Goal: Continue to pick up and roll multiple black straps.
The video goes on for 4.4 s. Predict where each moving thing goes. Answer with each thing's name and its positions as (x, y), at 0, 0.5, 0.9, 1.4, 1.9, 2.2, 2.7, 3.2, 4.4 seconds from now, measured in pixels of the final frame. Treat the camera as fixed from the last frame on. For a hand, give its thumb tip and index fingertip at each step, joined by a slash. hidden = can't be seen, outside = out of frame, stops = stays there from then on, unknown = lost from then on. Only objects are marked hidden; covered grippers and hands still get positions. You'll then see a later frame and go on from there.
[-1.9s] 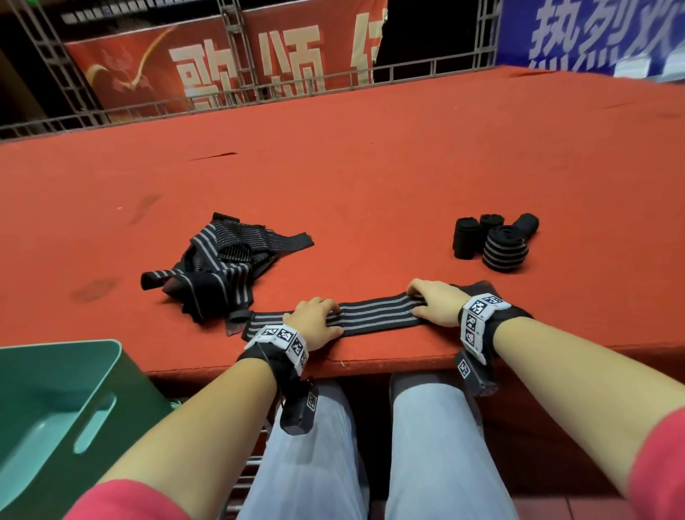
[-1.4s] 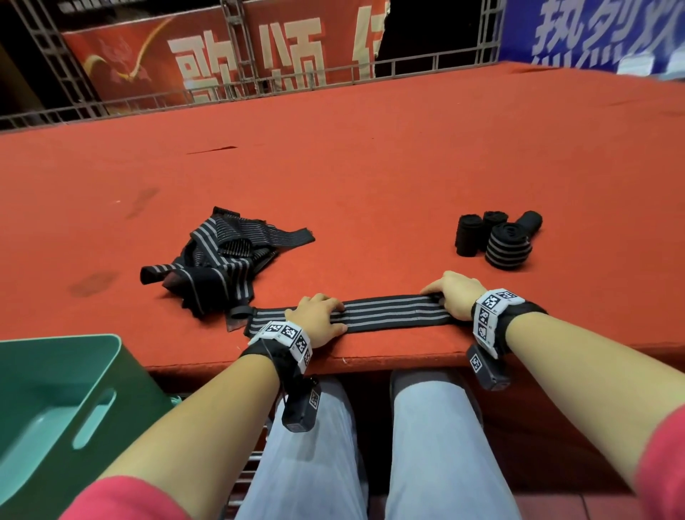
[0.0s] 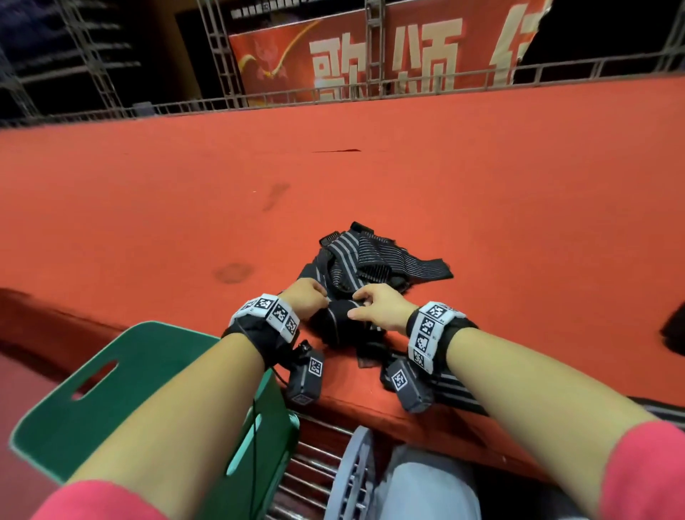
black strap with grey stripes: (339, 319) (370, 303) (372, 300) (367, 309) (357, 291) (381, 297) (396, 298) (392, 266) (379, 285)
left hand: (324, 302)/(327, 302) (354, 292)/(360, 275) (352, 281)/(354, 268) (355, 275)/(356, 271) (334, 293)/(342, 276) (357, 283)/(353, 286) (379, 281)/(374, 284) (349, 263)/(347, 271) (342, 279)/(342, 275)
right hand: (349, 313)/(354, 299) (374, 288)/(371, 277) (376, 280)/(373, 270) (350, 298)/(361, 276) (385, 297)/(370, 288) (413, 292)/(401, 288) (411, 286)/(402, 286) (436, 289)/(426, 291) (411, 283)/(411, 277)

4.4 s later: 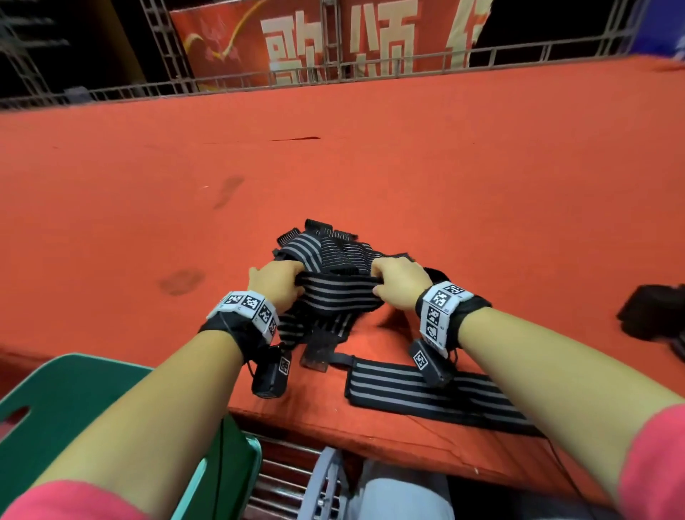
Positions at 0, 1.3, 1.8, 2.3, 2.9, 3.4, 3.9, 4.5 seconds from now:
black strap with grey stripes: (339, 292) (402, 290) (415, 255) (403, 243) (431, 246) (490, 290) (517, 355) (507, 391)
left hand: (299, 286)/(299, 282) (379, 275)/(383, 272) (383, 211)/(380, 219) (332, 209)/(333, 220) (319, 214)/(322, 221) (355, 245)/(352, 252) (379, 318)/(373, 302) (373, 353)/(358, 338)
right hand: (374, 286)/(373, 279) (397, 276)/(401, 277) (440, 296)/(434, 281) (458, 259)/(459, 256) (504, 246)/(504, 244) (620, 306)/(599, 296) (666, 367)/(659, 358) (655, 389)/(647, 375)

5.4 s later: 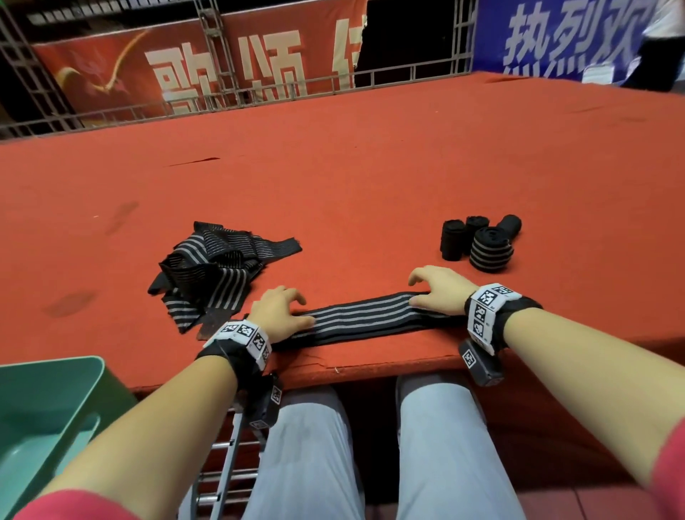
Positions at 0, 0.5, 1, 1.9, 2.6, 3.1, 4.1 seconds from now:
black strap with grey stripes: (361, 318) (368, 318) (381, 316) (330, 321) (362, 320) (359, 321) (340, 279)
left hand: (315, 320)/(305, 306) (345, 345)/(341, 317) (373, 331)/(363, 310) (430, 325)/(422, 310) (321, 326)/(321, 308) (311, 335)/(304, 313) (302, 295)/(295, 293)
right hand: (410, 300)/(410, 284) (404, 334)/(397, 310) (447, 284)/(438, 280) (478, 314)/(468, 297) (414, 317)/(409, 301) (412, 322)/(403, 291) (376, 241)/(362, 247)

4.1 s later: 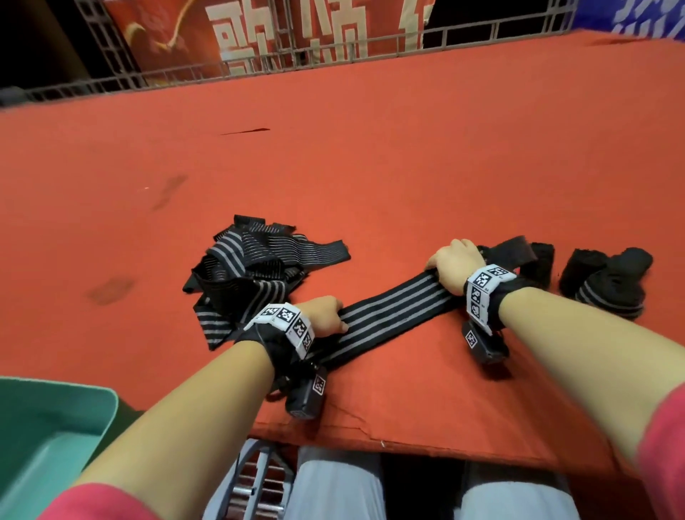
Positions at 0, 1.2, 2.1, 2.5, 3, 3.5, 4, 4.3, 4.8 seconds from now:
black strap with grey stripes: (394, 309) (388, 315) (434, 364) (448, 375) (446, 369) (449, 367) (444, 360) stops
left hand: (346, 325)/(339, 318) (343, 366)/(337, 365) (417, 445)/(429, 407) (406, 473)/(437, 441) (441, 469)/(440, 462) (439, 456)/(441, 452) (427, 431)/(421, 430) (434, 433)/(428, 434) (442, 466)/(444, 434)
right hand: (444, 265)/(425, 269) (404, 343)/(393, 331) (458, 438)/(452, 415) (474, 444)/(473, 429) (492, 451)/(478, 439) (478, 455)/(465, 442) (473, 440)/(481, 441) (472, 435)/(475, 447) (466, 442)/(465, 439)

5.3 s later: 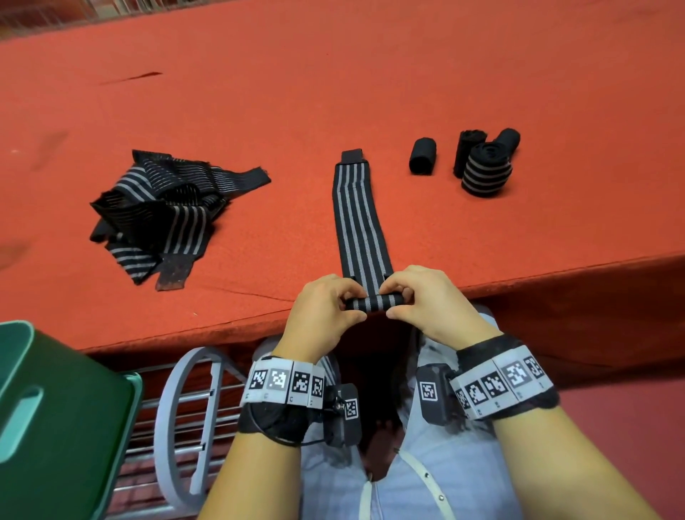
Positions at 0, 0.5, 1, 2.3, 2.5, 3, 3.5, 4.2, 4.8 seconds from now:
black strap with grey stripes: (360, 233) (360, 234) (359, 233) (356, 218) (356, 217) (355, 215) (355, 214) (358, 230) (357, 227)
left hand: (367, 316)/(367, 295) (366, 316)/(364, 300) (360, 288)/(362, 294) (355, 275)/(358, 268) (354, 266)/(357, 265) (353, 254)/(356, 254) (356, 271)/(356, 250) (358, 272)/(359, 270) (357, 265)/(361, 258)
right hand: (388, 313)/(380, 292) (389, 306)/(384, 296) (384, 289)/(383, 291) (382, 269)/(382, 268) (380, 261)/(380, 258) (380, 274)/(370, 252) (380, 273)/(375, 252) (385, 275)/(382, 266) (382, 265)/(376, 251)

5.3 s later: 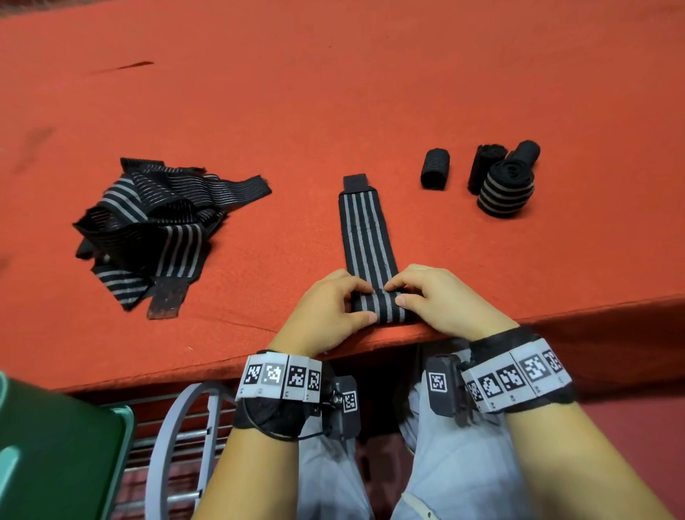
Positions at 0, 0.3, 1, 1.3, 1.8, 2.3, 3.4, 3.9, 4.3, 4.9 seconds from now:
black strap with grey stripes: (368, 257) (368, 256) (368, 258) (372, 268) (372, 270) (371, 266) (378, 281) (379, 282) (380, 280) (382, 286)
left hand: (376, 311)/(373, 287) (374, 307)/(372, 286) (373, 319)/(373, 289) (375, 324)/(374, 297) (374, 317)/(372, 307) (375, 325)/(372, 294) (373, 323)/(371, 301) (378, 300)/(379, 294) (382, 325)/(380, 287) (376, 310)/(374, 287)
right hand: (395, 297)/(383, 287) (394, 292)/(384, 285) (394, 315)/(383, 284) (396, 322)/(384, 291) (398, 320)/(390, 303) (394, 298)/(391, 295) (397, 311)/(395, 298) (400, 325)/(392, 297) (396, 303)/(388, 286) (396, 320)/(394, 286)

